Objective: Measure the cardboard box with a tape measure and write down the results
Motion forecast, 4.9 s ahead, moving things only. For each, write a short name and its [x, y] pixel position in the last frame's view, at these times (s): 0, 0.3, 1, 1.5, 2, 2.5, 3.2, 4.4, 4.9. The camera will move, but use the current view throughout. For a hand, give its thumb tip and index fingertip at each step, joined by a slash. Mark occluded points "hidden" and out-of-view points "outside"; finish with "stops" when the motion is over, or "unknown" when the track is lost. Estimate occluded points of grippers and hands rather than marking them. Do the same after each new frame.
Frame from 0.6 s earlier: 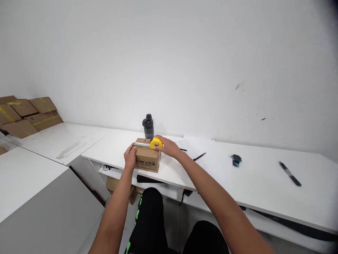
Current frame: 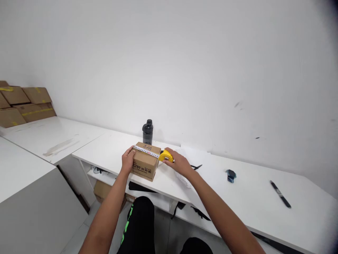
yellow tape measure: [166, 156] [165, 156] [165, 156] [165, 156] [165, 157] [165, 156] [165, 156] [185, 187] [190, 165]
left hand: [134, 151]/[133, 146] [134, 150]/[133, 145] [134, 150]/[134, 145] [134, 150]/[134, 144] [135, 150]/[134, 144] [135, 149]/[134, 144] [139, 146]/[142, 140] [181, 176]/[181, 174] [195, 157]/[190, 161]
right hand: [165, 161]/[164, 150] [163, 161]/[163, 150] [163, 161]/[163, 149] [163, 161]/[163, 150] [164, 161]/[163, 150] [164, 161]/[164, 150] [163, 160]/[163, 149] [183, 189]/[189, 178] [200, 163]/[198, 159]

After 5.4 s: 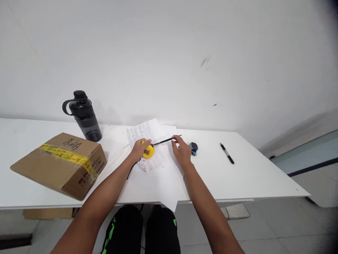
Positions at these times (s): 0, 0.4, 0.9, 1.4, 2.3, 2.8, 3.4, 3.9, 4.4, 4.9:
thin black pencil: [167, 140] [182, 156] [179, 156] [179, 156] [180, 156] [180, 154] [181, 154] [180, 155] [170, 157] [161, 145]
left hand: [151, 139]/[148, 145] [151, 142]/[149, 144] [153, 146]/[153, 146] [151, 141]/[147, 146] [153, 144]/[153, 148] [158, 150]/[154, 150] [155, 148]/[153, 149] [153, 146]/[153, 148] [149, 146]/[152, 147] [152, 148]/[152, 145]
right hand: [173, 140]/[173, 134] [171, 148]/[166, 155] [165, 154]/[167, 161] [164, 154]/[167, 162] [166, 153]/[169, 161] [168, 152]/[171, 160] [169, 151]/[172, 160] [167, 152]/[170, 161] [169, 151]/[172, 144] [163, 149]/[170, 138]

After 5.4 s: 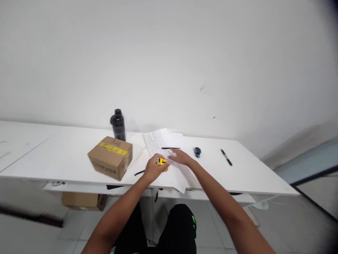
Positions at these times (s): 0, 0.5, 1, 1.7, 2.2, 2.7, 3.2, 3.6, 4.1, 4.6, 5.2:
small cardboard box with yellow tape: [111, 157] [111, 157] [130, 170] [142, 173] [142, 173] [142, 173] [138, 172] stops
yellow tape measure: [162, 164] [158, 243] [193, 215] [131, 145] [175, 164] [139, 153] [138, 139] [134, 141] [134, 143] [140, 168] [142, 182]
left hand: [169, 164]/[163, 161] outside/[145, 202] [118, 160]/[119, 156] [132, 157]/[129, 149] [132, 157]/[130, 150] [131, 156]/[129, 150] [123, 160]/[119, 154] [131, 144]/[130, 147] [128, 147]/[129, 149] [131, 147]/[134, 150] [131, 147]/[135, 150]
right hand: [169, 159]/[169, 150] outside/[141, 219] [184, 218]/[184, 220] [128, 153]/[131, 149] [173, 173]/[171, 163] [136, 161]/[139, 151] [135, 139]/[144, 130] [131, 144]/[135, 134] [131, 147]/[135, 136] [138, 174]/[143, 158] [140, 189]/[147, 169]

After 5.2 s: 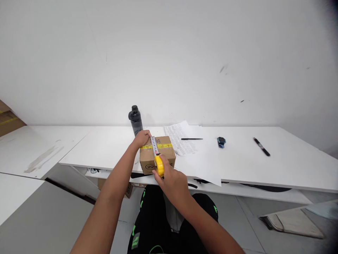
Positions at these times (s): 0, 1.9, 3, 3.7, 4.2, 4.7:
small cardboard box with yellow tape: [157, 154] [141, 164] [143, 156] [143, 156] [143, 157] [141, 161]
yellow tape measure: [159, 166] hidden [132, 136] [158, 143] [148, 138] [133, 140]
left hand: [148, 136]/[151, 139] [133, 153]/[125, 146] [130, 147]/[129, 141] [128, 148]/[130, 143] [129, 148]/[129, 142] [128, 149]/[131, 144]

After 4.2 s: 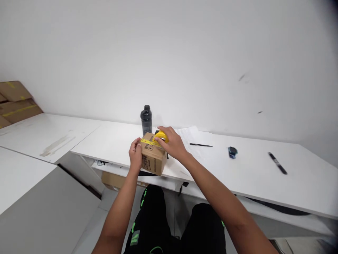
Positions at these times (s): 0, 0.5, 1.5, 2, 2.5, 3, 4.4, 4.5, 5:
small cardboard box with yellow tape: [153, 155] [150, 158] [151, 157] [148, 159] [154, 143] [156, 139] stops
yellow tape measure: [161, 137] [144, 137] [139, 136] [170, 140] [182, 143] [193, 145] [189, 143] stops
thin black pencil: [201, 145] [201, 145] [201, 145] [201, 145] [201, 145] [201, 145] [223, 141] [221, 144] [216, 153]
left hand: [139, 144]/[139, 139] [138, 145]/[141, 141] [136, 146]/[137, 141] [128, 159]/[128, 153] [143, 138]/[146, 130] [194, 140]/[193, 143] [189, 137]/[187, 142] stops
right hand: [157, 138]/[156, 128] [143, 141]/[142, 128] [138, 139]/[137, 124] [167, 137]/[178, 129] unknown

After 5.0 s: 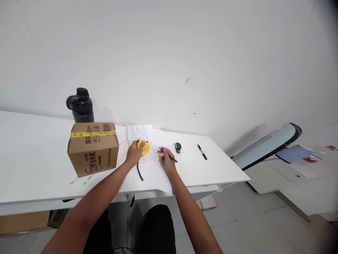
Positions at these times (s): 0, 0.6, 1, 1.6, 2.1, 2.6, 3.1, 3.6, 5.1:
yellow tape measure: [143, 147] [143, 147] [143, 149] [143, 148] [143, 148] [144, 148] [144, 148] [144, 149] [141, 181]
thin black pencil: [168, 155] [169, 156] [171, 158] [169, 157] [169, 156] [169, 155] [169, 155] [170, 154] [178, 156]
white paper sheets with writing: [152, 156] [152, 156] [152, 156] [152, 156] [152, 156] [152, 156] [152, 156] [152, 156] [158, 168]
left hand: [144, 141]/[141, 147] [142, 141]/[140, 147] [143, 143]/[141, 148] [144, 142]/[141, 147] [145, 142]/[142, 148] [144, 142]/[141, 147] [145, 142]/[142, 148] [145, 142]/[142, 148] [146, 173]/[140, 177]
right hand: [166, 149]/[162, 150] [159, 152]/[159, 159] [160, 152]/[160, 159] [160, 153]/[159, 160] [160, 153]/[160, 160] [161, 152]/[161, 160] [162, 152]/[162, 159] [163, 152]/[163, 159] [173, 147]/[169, 150]

